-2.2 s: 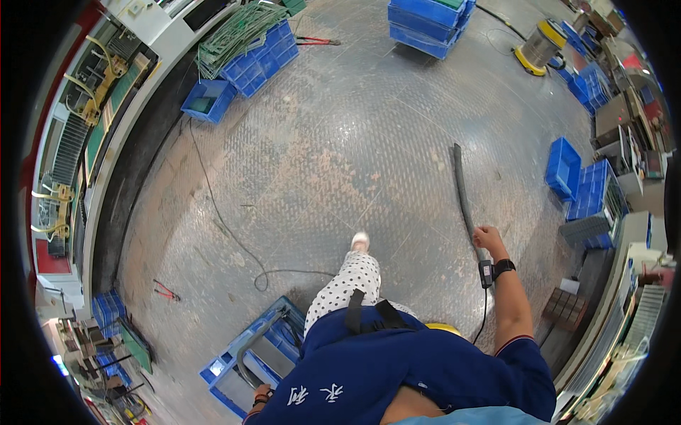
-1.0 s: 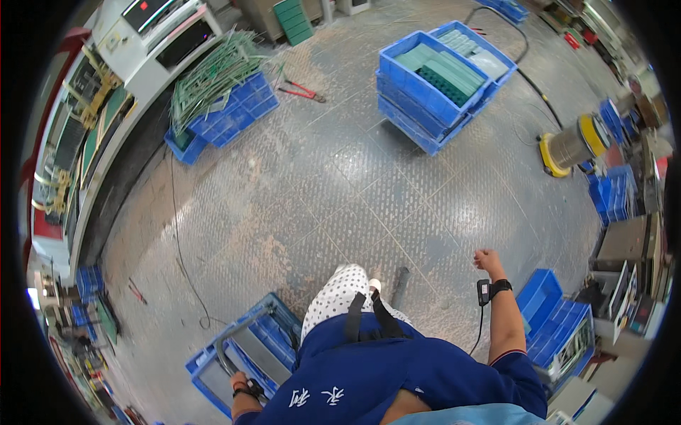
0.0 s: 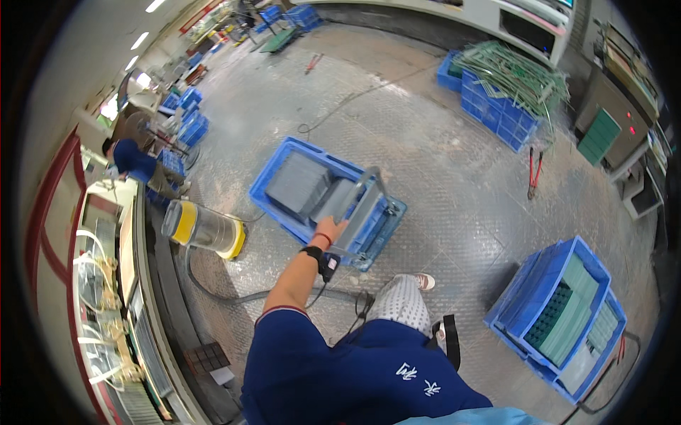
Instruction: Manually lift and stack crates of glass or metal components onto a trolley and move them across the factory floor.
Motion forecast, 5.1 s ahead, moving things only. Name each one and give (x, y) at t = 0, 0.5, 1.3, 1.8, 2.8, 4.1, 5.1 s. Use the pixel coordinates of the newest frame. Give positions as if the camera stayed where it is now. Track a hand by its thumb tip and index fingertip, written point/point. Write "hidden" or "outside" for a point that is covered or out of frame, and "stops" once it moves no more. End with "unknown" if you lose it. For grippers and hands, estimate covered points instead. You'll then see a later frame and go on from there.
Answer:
trolley with blue crate of dark gray panels: (325, 204) (341, 231) (419, 292) (452, 319) (488, 325) stops
trolley with stacked blue crates of green panels: (562, 317) (562, 317) (562, 317) (562, 317) (562, 317) (562, 317) (541, 331)
left hand: (348, 222)/(335, 220) (410, 249)/(399, 244) (454, 283)/(441, 276) (466, 300)/(454, 298) (601, 380)/(604, 367) (608, 360)/(606, 359) (569, 404)/(567, 398)
right hand: (467, 415)/(471, 413) outside outside outside unknown

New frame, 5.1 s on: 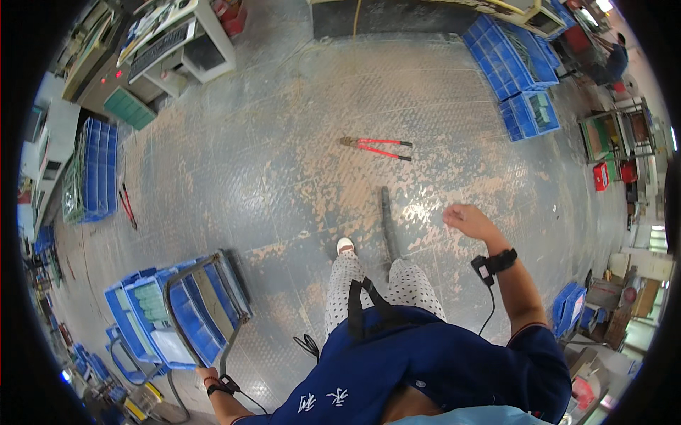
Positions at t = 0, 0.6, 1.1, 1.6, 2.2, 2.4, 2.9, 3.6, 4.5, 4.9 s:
trolley with stacked blue crates of green panels: (179, 313) (177, 314) (171, 310) (170, 317) (189, 309) (191, 311) (170, 317) (170, 319) (189, 310) (205, 308)
left hand: (209, 363)/(203, 360) (209, 373)/(208, 375) (215, 348)/(207, 348) (210, 348)/(203, 349) (215, 355)/(205, 357) (217, 357)/(207, 359) (221, 356)/(212, 355) (233, 350)/(225, 351) (265, 346)/(256, 345) (284, 346)/(277, 346)
right hand: (447, 221)/(447, 218) (433, 213)/(434, 208) (435, 192)/(435, 189) (258, 217)/(256, 209) (181, 298)/(168, 298) (187, 303)/(179, 298) (192, 303)/(185, 295) (203, 294)/(199, 291) (243, 283)/(234, 281) (270, 283)/(260, 281)

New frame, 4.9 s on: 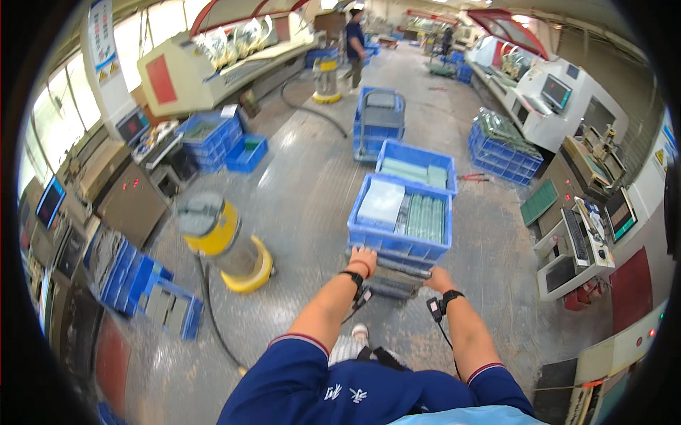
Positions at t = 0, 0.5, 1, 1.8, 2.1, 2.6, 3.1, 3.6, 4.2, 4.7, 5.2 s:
trolley with stacked blue crates of green panels: (403, 212) (394, 243) (374, 267) (352, 274) (352, 278) (346, 280) (335, 280) (315, 288) (267, 340) (242, 403) outside
left hand: (370, 263)/(371, 256) (367, 286)/(366, 279) (372, 308)/(371, 300) (337, 334)/(337, 330) (341, 328)/(342, 327) (349, 335)/(350, 329) (335, 345)/(336, 335) (293, 355)/(295, 346) (239, 399)/(243, 388) outside outside
right hand: (425, 286)/(427, 279) (420, 309)/(423, 299) (428, 327)/(435, 321) (414, 353)/(423, 347) (413, 352)/(420, 346) (422, 350)/(431, 340) (410, 364)/(419, 355) (377, 390)/(385, 381) outside outside outside

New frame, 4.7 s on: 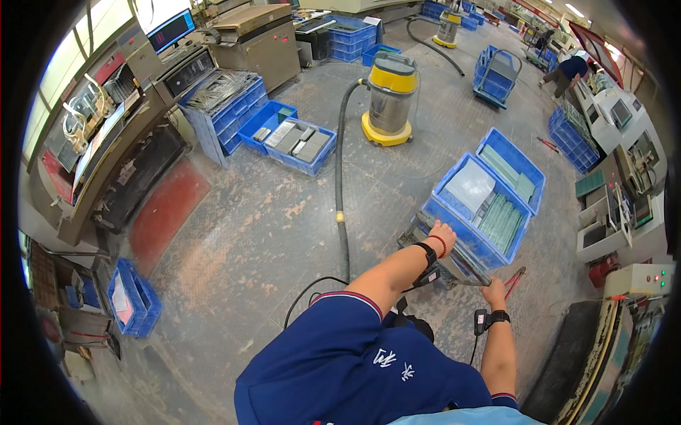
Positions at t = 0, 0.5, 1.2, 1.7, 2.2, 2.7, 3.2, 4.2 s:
trolley with stacked blue crates of green panels: (481, 207) (473, 220) (483, 226) (482, 265) (451, 287) (403, 308) (346, 359) (238, 399)
left hand: (441, 248)/(446, 237) (407, 278)/(414, 266) (399, 271)/(399, 257) (395, 257)/(400, 243) (340, 260)/(347, 247) (285, 277)/(286, 261) (240, 332)/(246, 322) (170, 349)/(171, 340)
right hand: (481, 288)/(487, 284) (453, 322)/(460, 318) (443, 310)/(445, 309) (445, 303)/(445, 301) (387, 313)/(388, 312) (326, 339)/(327, 337) (282, 381)/(285, 377) (197, 397)/(201, 396)

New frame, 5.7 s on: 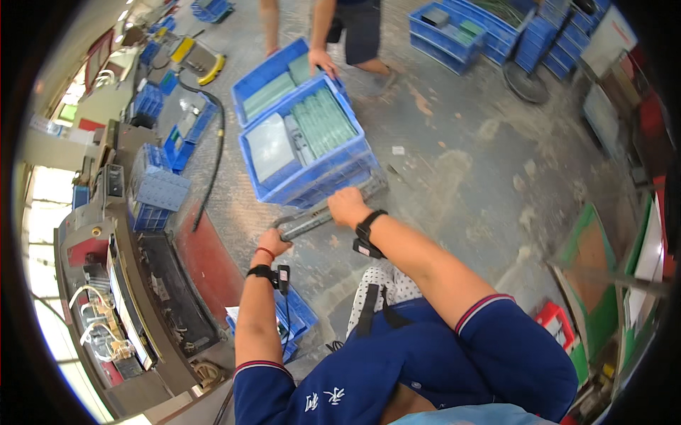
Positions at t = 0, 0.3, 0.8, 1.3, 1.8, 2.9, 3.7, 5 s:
trolley with stacked blue crates of green panels: (300, 133) (310, 150) (331, 195) (373, 251) (405, 324) (442, 361) (465, 393) (495, 405)
left hand: (286, 243)/(279, 238) (310, 265)/(297, 258) (348, 322)/(337, 315) (390, 375)/(380, 369) (401, 424)/(391, 420) outside outside outside
right hand: (341, 214)/(341, 213) (359, 227)/(359, 227) (402, 289)/(403, 287) (453, 355)/(450, 349) (456, 409)/(455, 405) unknown

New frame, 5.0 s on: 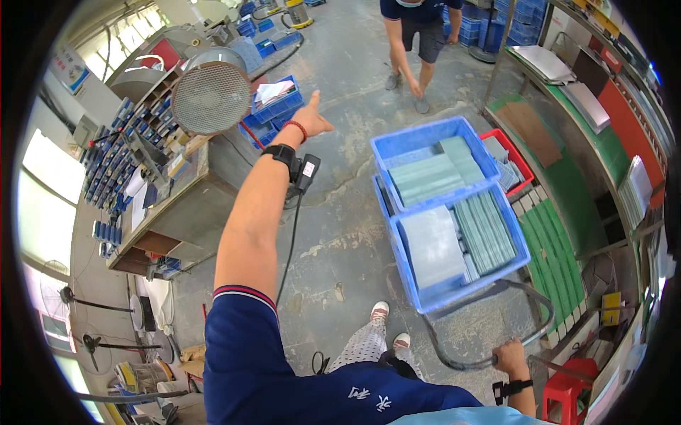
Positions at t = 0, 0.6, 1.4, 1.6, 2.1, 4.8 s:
trolley with stacked blue crates of green panels: (449, 218) (459, 257) (468, 252) (468, 252) (468, 252) hidden
left hand: (327, 128)/(313, 91) (308, 186)/(308, 157) (322, 202)/(326, 189) (338, 173)/(344, 164) (314, 118)/(315, 119) (307, 13)/(306, 15)
right hand: (498, 360)/(499, 358) (516, 393)/(515, 392) (423, 282)/(438, 267) (402, 231)/(416, 225) (374, 107)/(381, 112) (342, 0)/(344, 2)

